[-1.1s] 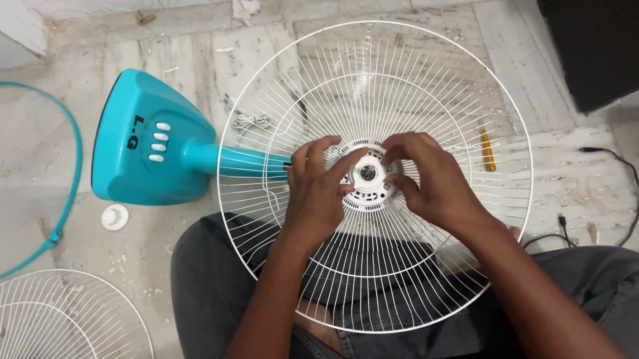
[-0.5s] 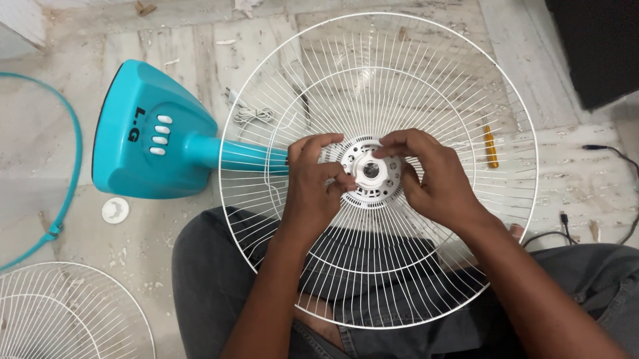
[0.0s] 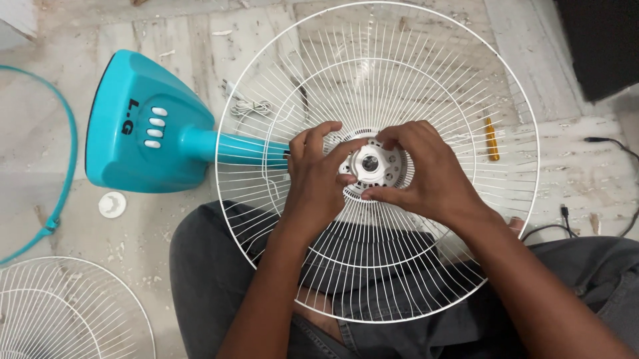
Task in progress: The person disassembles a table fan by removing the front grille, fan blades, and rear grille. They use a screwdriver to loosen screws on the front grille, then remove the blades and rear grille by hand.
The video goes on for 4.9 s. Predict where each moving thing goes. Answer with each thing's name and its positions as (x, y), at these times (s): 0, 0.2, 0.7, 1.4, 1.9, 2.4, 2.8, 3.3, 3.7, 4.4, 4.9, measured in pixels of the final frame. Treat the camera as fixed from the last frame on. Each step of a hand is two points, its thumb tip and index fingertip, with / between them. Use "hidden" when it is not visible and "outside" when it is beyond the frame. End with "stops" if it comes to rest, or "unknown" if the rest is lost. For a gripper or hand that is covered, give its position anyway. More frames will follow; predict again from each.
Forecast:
left hand: (353, 178)/(365, 146) (356, 176)/(358, 153) (357, 181)/(360, 142) (354, 181)/(349, 168) (352, 184)/(361, 150) (355, 184)/(360, 147) (354, 182)/(346, 174) (357, 183)/(362, 148) (352, 185)/(348, 183) (354, 184)/(350, 180) (349, 183)/(354, 165)
right hand: (364, 202)/(377, 141) (362, 197)/(379, 146) (394, 169)/(380, 124) (408, 171)/(385, 121) (381, 179)/(375, 135) (392, 164)/(381, 143) (396, 162)/(382, 132) (397, 160)/(385, 121) (390, 168)/(383, 136) (390, 164)/(382, 133) (408, 153)/(391, 127)

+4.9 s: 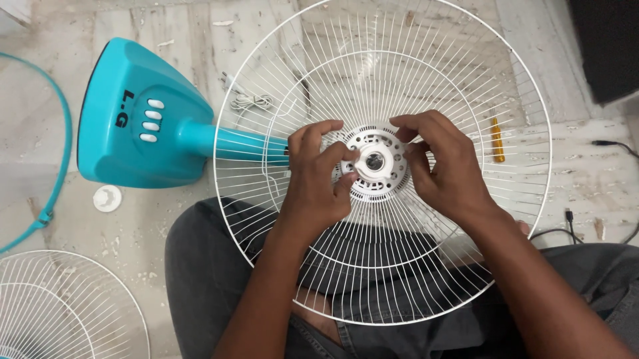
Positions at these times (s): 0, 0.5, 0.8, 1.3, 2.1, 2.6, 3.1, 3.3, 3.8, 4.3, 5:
white plastic lock nut: (374, 161) (374, 164) (372, 166) (367, 154) (247, 179) (81, 252) (101, 251) (102, 256) (104, 262) (106, 270) (106, 270)
left hand: (350, 180)/(355, 161) (348, 188)/(356, 143) (353, 179)/(361, 147) (352, 180)/(356, 131) (250, 202)/(223, 164) (89, 258)/(68, 244) (110, 251)/(85, 243) (99, 255)/(73, 248) (26, 246)/(7, 238) (242, 178)/(218, 156) (224, 162)/(228, 142)
right hand: (410, 150)/(394, 123) (405, 163)/(384, 131) (382, 194)/(372, 144) (369, 185)/(373, 141) (258, 216)/(247, 180) (106, 270)/(100, 237) (99, 269)/(115, 232) (98, 272)/(119, 234) (82, 316)/(42, 267) (422, 182)/(420, 151) (534, 154)/(532, 134)

